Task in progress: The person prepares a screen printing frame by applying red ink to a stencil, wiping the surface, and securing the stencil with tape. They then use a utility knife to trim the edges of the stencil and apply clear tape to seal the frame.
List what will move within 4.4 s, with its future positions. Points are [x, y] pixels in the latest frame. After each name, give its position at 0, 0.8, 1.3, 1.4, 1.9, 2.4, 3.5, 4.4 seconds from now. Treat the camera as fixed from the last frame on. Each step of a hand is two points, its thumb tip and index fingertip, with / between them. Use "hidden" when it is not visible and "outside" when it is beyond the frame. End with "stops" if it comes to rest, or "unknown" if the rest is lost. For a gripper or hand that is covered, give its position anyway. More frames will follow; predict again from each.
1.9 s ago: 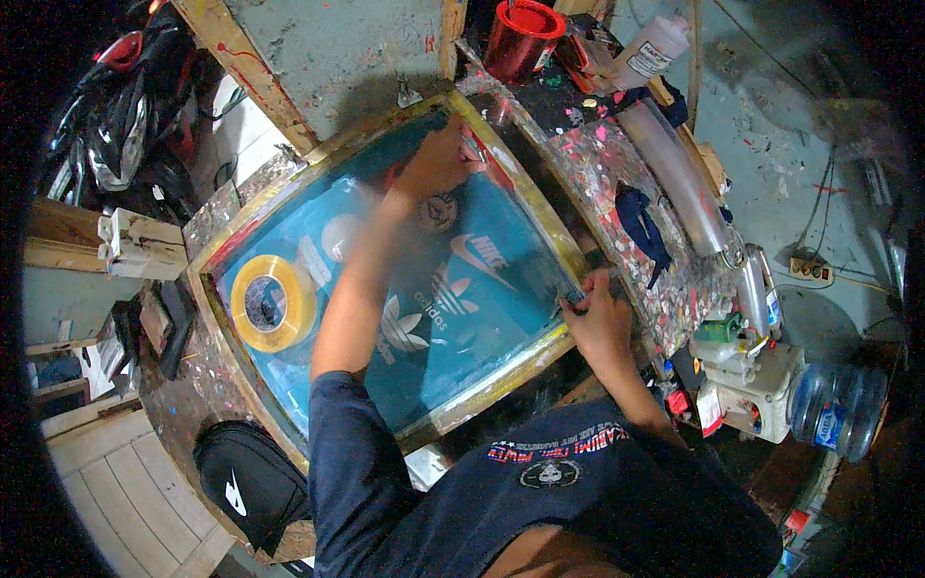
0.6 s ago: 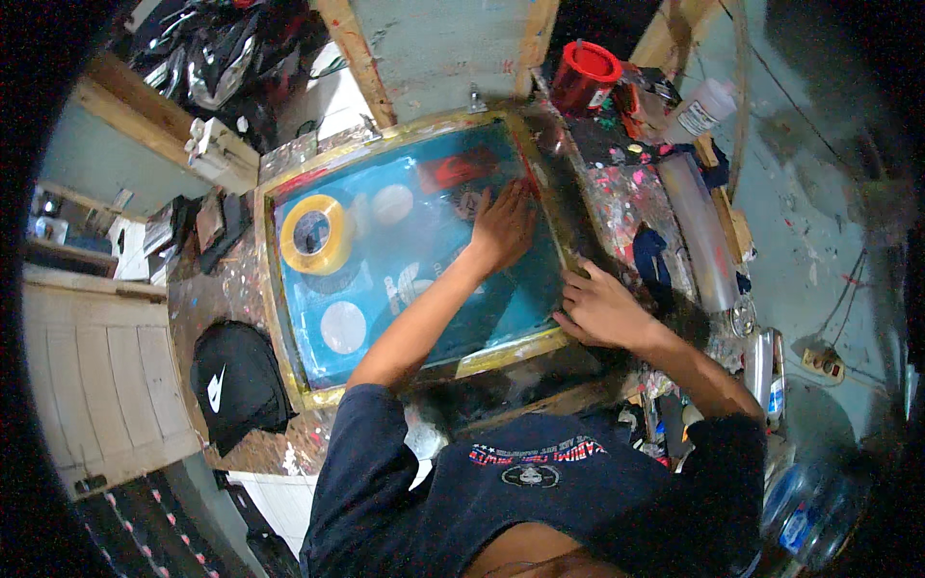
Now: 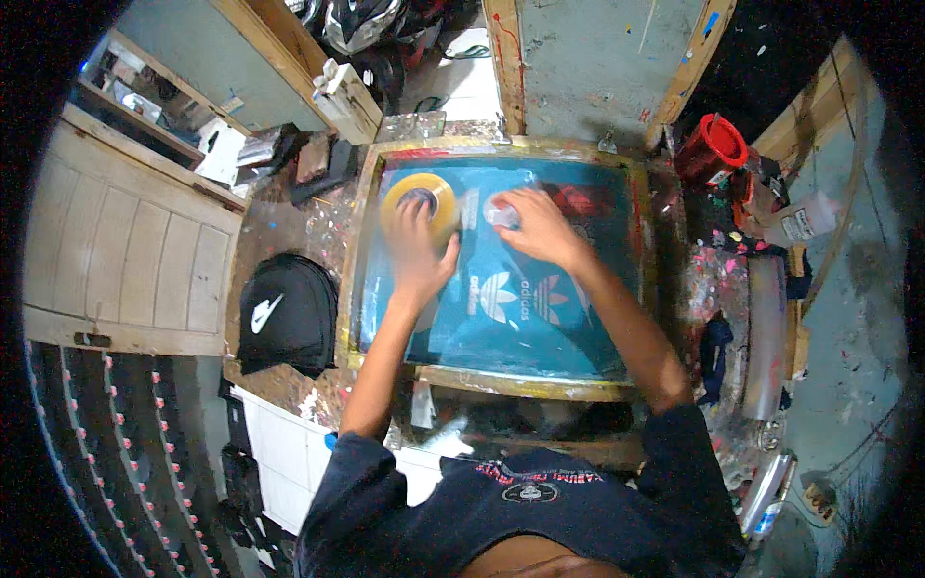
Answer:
roll of yellowish clear tape: [421, 208] [458, 326] [514, 383] [511, 384] [511, 387] [511, 397] [503, 404] [394, 409]
left hand: [456, 234]/[430, 199] [491, 373]/[468, 349] [541, 426]/[518, 405] [541, 427]/[518, 406] [533, 434]/[517, 408] [509, 449]/[503, 422] [501, 441]/[481, 406] [462, 541]/[490, 505]
right hand: [498, 228]/[498, 202] [491, 307]/[500, 297] [540, 358]/[551, 348] [540, 360]/[550, 350] [549, 380]/[550, 363] [567, 410]/[569, 403] [558, 399]/[558, 392] [742, 518]/[753, 499]

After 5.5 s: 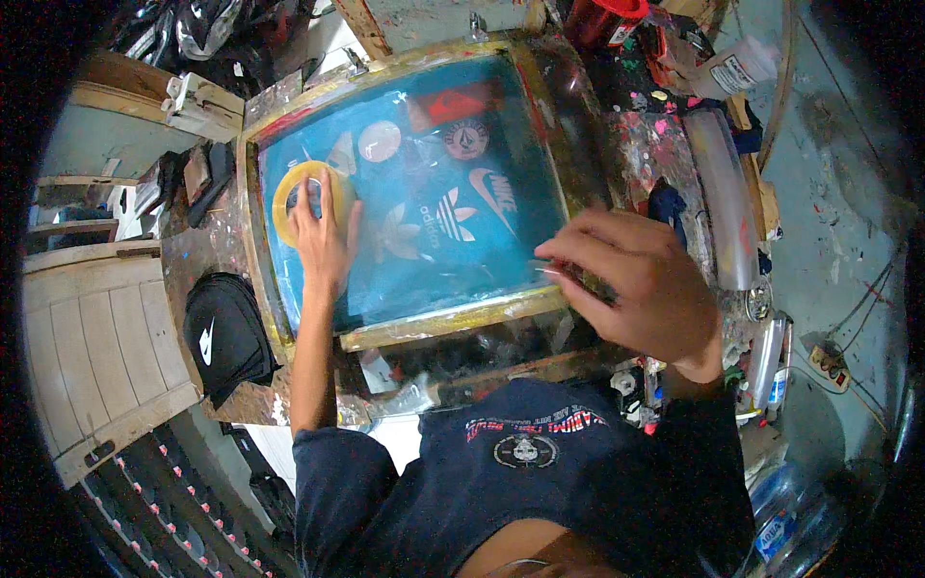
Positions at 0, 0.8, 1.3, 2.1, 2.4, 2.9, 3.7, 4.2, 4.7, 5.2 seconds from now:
roll of yellowish clear tape: [312, 205] [313, 203] [313, 203] [313, 203] [313, 203] [313, 203] [313, 203] [314, 199] [345, 331] [240, 420]
strip of clear tape: hidden hidden hidden hidden hidden hidden hidden hidden [481, 319] [582, 494]
left hand: [359, 209]/[335, 174] [463, 293]/[458, 287] [464, 290]/[451, 279] [465, 296]/[432, 263] [486, 302]/[477, 265] [470, 296]/[470, 276] [415, 281]/[380, 248] [349, 230]/[324, 211] [373, 345]/[359, 321] [362, 577]/[365, 574]
right hand: [569, 271]/[559, 256] [576, 271]/[576, 266] [569, 270]/[580, 266] [567, 274]/[575, 256] [512, 291]/[522, 278] [486, 307]/[497, 277] [447, 238]/[450, 204] [370, 186]/[367, 174] [579, 296]/[583, 297] [783, 410]/[778, 403]

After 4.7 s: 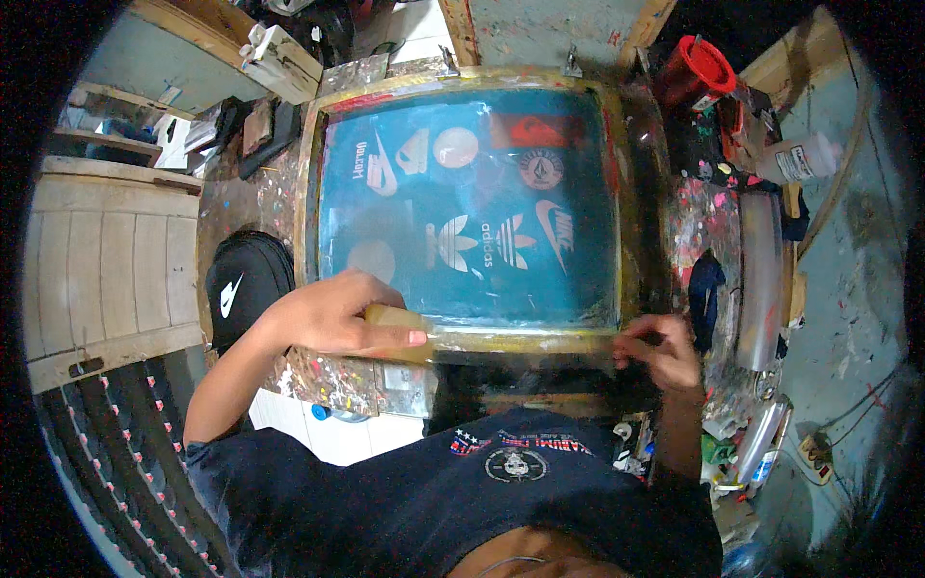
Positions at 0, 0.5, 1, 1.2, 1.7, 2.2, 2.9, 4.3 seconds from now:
roll of yellowish clear tape: [390, 328] [287, 404] [318, 242] [349, 149] [376, 154] stops
strip of clear tape: [523, 347] [596, 526] [608, 325] [609, 284] [524, 188] [554, 184] [554, 176] [551, 170]
left hand: [418, 349]/[404, 320] [376, 573]/[394, 574] [337, 346]/[332, 305] [391, 166]/[397, 143] [523, 209]/[517, 143] [505, 187]/[500, 185] [509, 182]/[499, 163] [513, 176]/[489, 157]
right hand: [614, 345]/[617, 346] [770, 485]/[767, 479] [652, 322]/[652, 310] [653, 280]/[656, 267] [566, 192]/[569, 179] [609, 191]/[609, 182] [607, 190]/[604, 160] [604, 181]/[599, 163]

